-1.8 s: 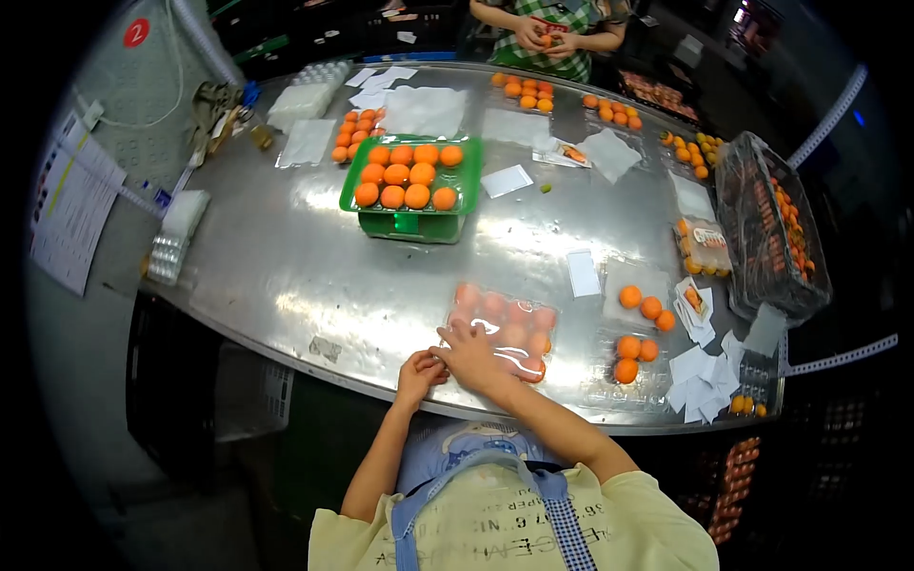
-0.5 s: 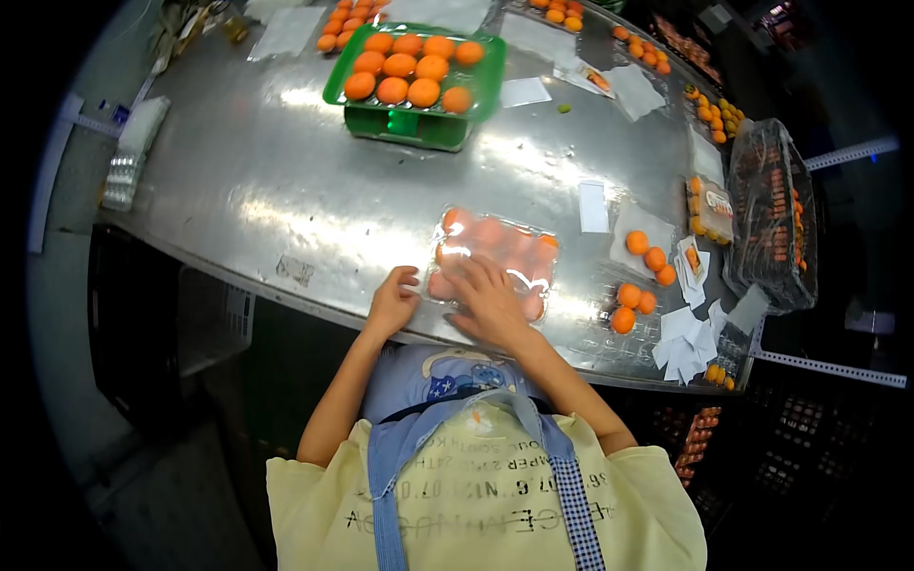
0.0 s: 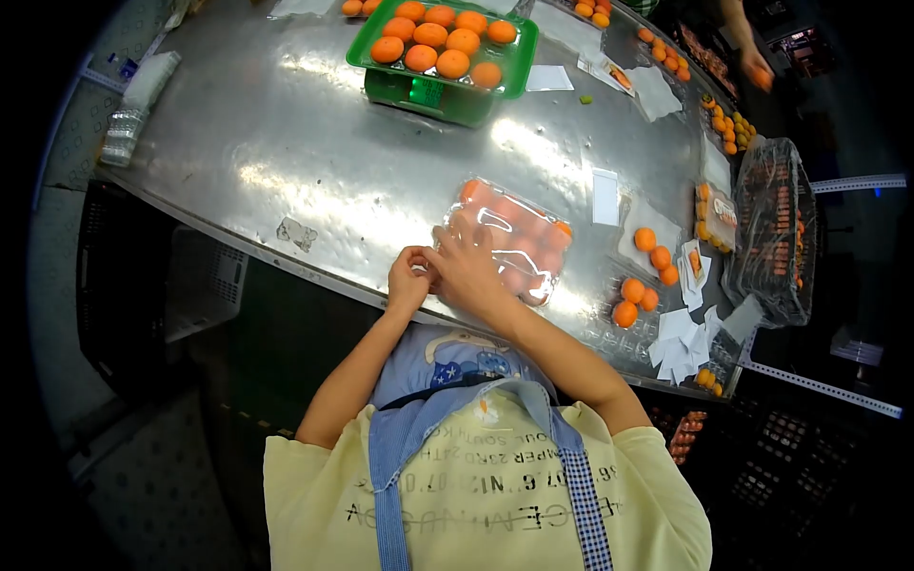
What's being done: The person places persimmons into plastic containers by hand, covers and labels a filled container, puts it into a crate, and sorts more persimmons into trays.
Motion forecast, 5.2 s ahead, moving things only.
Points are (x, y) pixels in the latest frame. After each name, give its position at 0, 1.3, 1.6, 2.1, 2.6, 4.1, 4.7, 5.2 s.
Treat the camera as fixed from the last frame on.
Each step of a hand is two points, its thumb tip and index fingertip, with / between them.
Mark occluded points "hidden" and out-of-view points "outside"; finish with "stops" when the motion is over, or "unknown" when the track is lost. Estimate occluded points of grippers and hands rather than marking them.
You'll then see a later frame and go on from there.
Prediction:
clear plastic clamshell of persimmons: (507, 243) (536, 250) stops
yellow-orange persimmon: hidden (490, 246) (490, 246) (487, 245) (507, 251) (498, 281) (490, 271) (490, 277)
white foam sheet: (507, 243) (558, 172) stops
left hand: (434, 267)/(427, 251) (465, 289)/(457, 274) (469, 292)/(461, 279) (461, 287)/(458, 275) (448, 273)/(448, 264) (492, 280)/(497, 256) (499, 280)/(497, 242) (484, 258)/(497, 250)
right hand: (435, 277)/(430, 254) (569, 115)/(563, 95) (577, 208)/(580, 191) (492, 256)/(504, 235) (512, 259)/(515, 229) (521, 267)/(509, 255) (507, 296)/(523, 249) (497, 295)/(504, 256)

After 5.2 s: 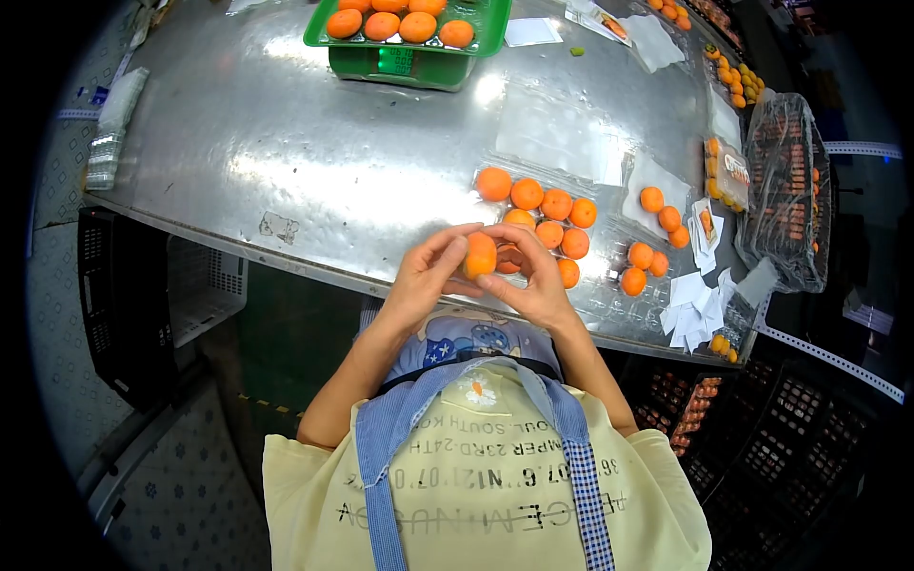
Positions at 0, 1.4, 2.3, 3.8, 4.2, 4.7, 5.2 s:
yellow-orange persimmon: (478, 254) (471, 246) (456, 254) (470, 1) (465, 7) stops
left hand: (463, 239)/(481, 227) (480, 276)/(467, 226) (434, 244)/(457, 223) (295, 183)/(302, 173) (295, 182)/(302, 174) (294, 200)/(298, 195) (303, 219)/(308, 213)
right hand: (483, 279)/(488, 234) (489, 262)/(486, 235) (460, 282)/(467, 228) (465, 9)/outside (467, 14)/outside (491, 60)/(493, 50) (470, 166)/(470, 156)

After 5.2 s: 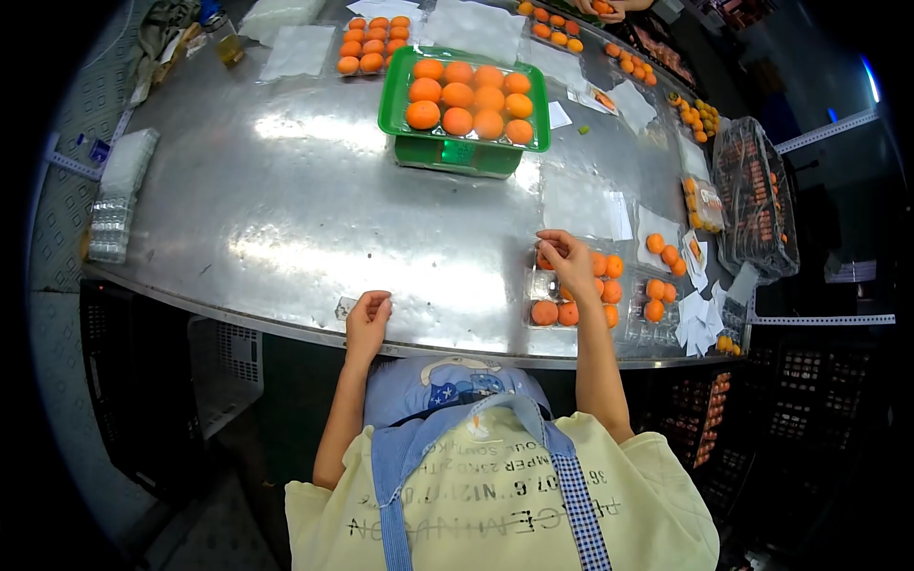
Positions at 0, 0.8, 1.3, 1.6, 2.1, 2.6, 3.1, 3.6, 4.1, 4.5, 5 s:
white foam sheet: (473, 27) (473, 27) (473, 30) (478, 12) (473, 82) (473, 93) (473, 101) (473, 101) (472, 97) (473, 99) (479, 86)
left hand: (387, 302)/(388, 296) (376, 269)/(377, 269) (372, 265)/(371, 267) (374, 262)/(373, 266) (375, 262)/(375, 264) (374, 263)/(375, 265) (374, 261)/(374, 263) (361, 237)/(357, 233) (421, 93)/(410, 88) (423, 96)/(403, 89) (476, 94)/(471, 58)
right hand: (543, 244)/(538, 236) (534, 45)/(541, 42) (501, 12)/(506, 7) (513, 27)/(515, 21) (509, 105)/(507, 95) (506, 114)/(503, 101) (536, 49)/(547, 46) (538, 47)/(548, 52) (526, 81)/(534, 95) (527, 74)/(538, 87) (528, 39)/(534, 49)

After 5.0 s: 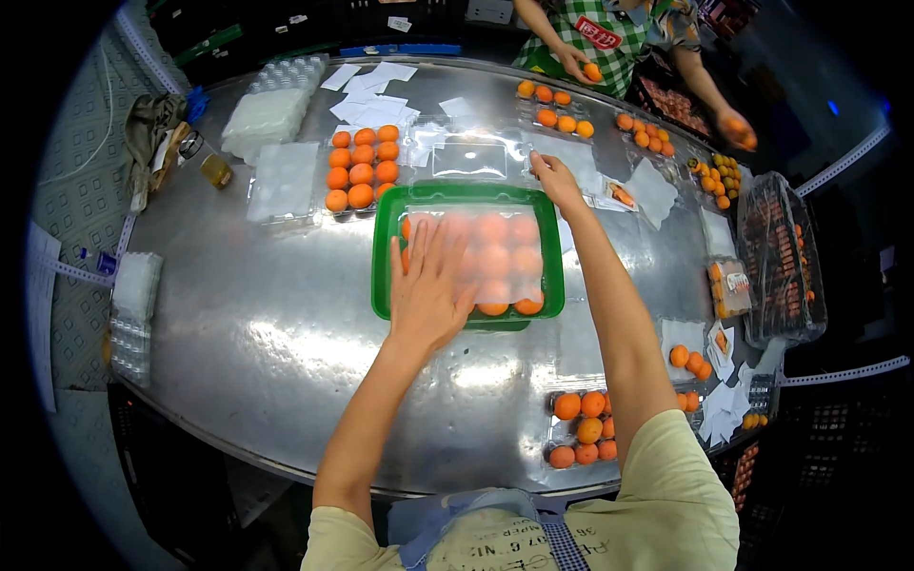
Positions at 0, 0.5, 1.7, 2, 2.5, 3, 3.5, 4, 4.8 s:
left hand: (473, 283)/(462, 234) (476, 271)/(452, 227) (407, 314)/(416, 329) (403, 316)/(400, 326) (401, 299)/(404, 306) (384, 205)/(390, 222) (382, 201)/(387, 218) (383, 218)/(389, 236) (405, 312)/(404, 324)
right hand: (532, 154)/(540, 159) (536, 159)/(534, 154) (546, 321)/(535, 310) (544, 318)/(542, 307) (562, 321)/(567, 311) (452, 272)/(452, 238) (438, 269)/(443, 225) (454, 270)/(459, 236) (554, 309)/(548, 314)

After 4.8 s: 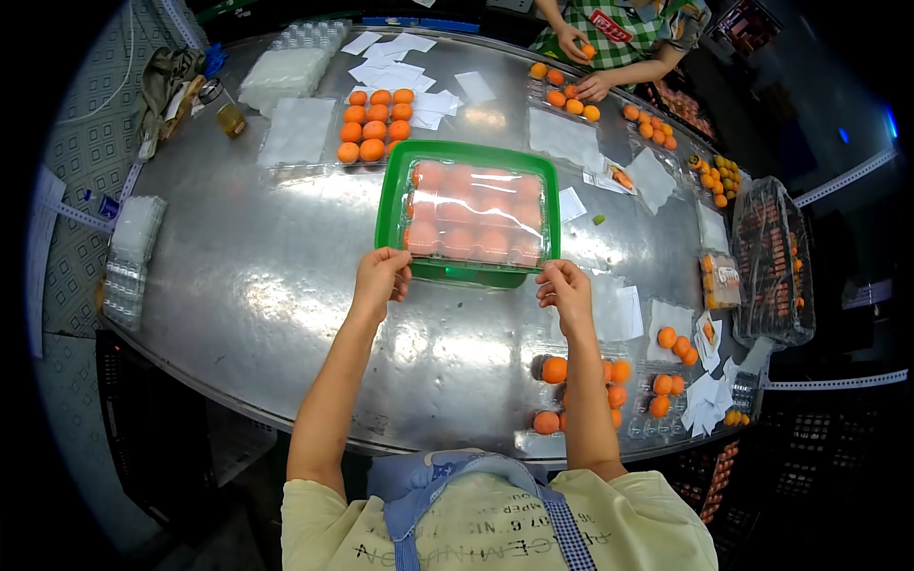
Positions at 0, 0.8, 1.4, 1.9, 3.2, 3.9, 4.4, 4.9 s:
clear plastic clamshell of persimmons: (474, 214) (476, 213) (479, 211) (442, 354) (439, 373) stops
white foam sheet: (474, 213) (474, 213) (479, 209) (443, 352) (438, 370) stops
left hand: (407, 251)/(405, 262) (414, 233)/(403, 221) (432, 214)/(426, 216) (386, 385)/(376, 348) (406, 409)/(409, 409) stops
right hand: (550, 263)/(544, 269) (546, 253)/(547, 237) (541, 224)/(550, 212) (513, 383)/(530, 353) (486, 396)/(500, 372) (498, 428)/(499, 416) (470, 410)/(466, 409) (468, 410)/(466, 413)

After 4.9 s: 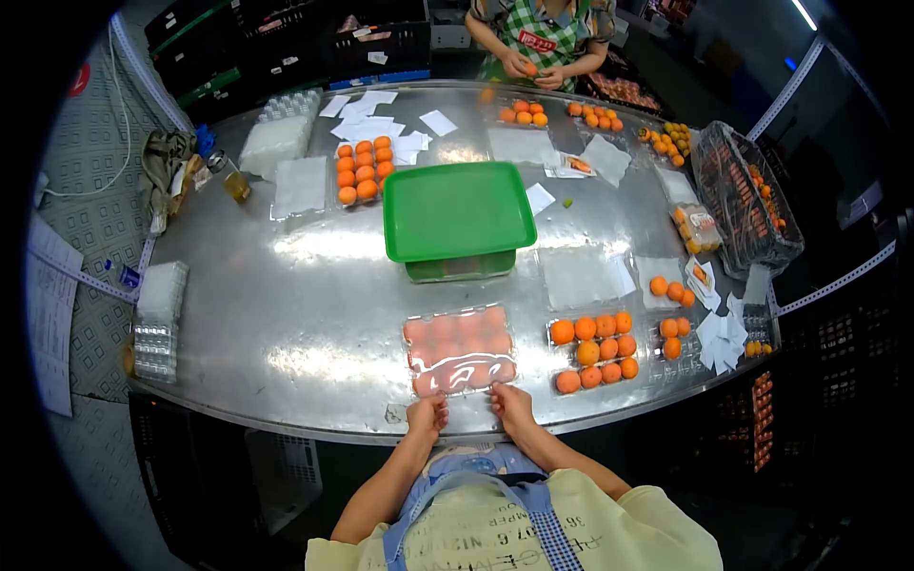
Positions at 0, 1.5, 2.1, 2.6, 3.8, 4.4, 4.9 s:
clear plastic clamshell of persimmons: (458, 350) (460, 356) (447, 365) (442, 372) (460, 359) stops
white foam sheet: (458, 350) (460, 356) (448, 365) (440, 372) (460, 357) stops
printed sticker label: hidden hidden (711, 273) (700, 277) (593, 352) (477, 384) (464, 389)
left hand: (441, 394)/(441, 399) (408, 370)/(405, 375) (404, 378)/(406, 380) (402, 381)/(400, 380) (571, 367)/(554, 340) (482, 384)/(478, 379) (454, 368)/(463, 362)
right hand: (493, 383)/(493, 388) (508, 364)/(514, 368) (665, 317)/(665, 313) (701, 283)/(713, 297) (589, 332)/(584, 324) (481, 384)/(473, 372) (477, 382)/(474, 367)

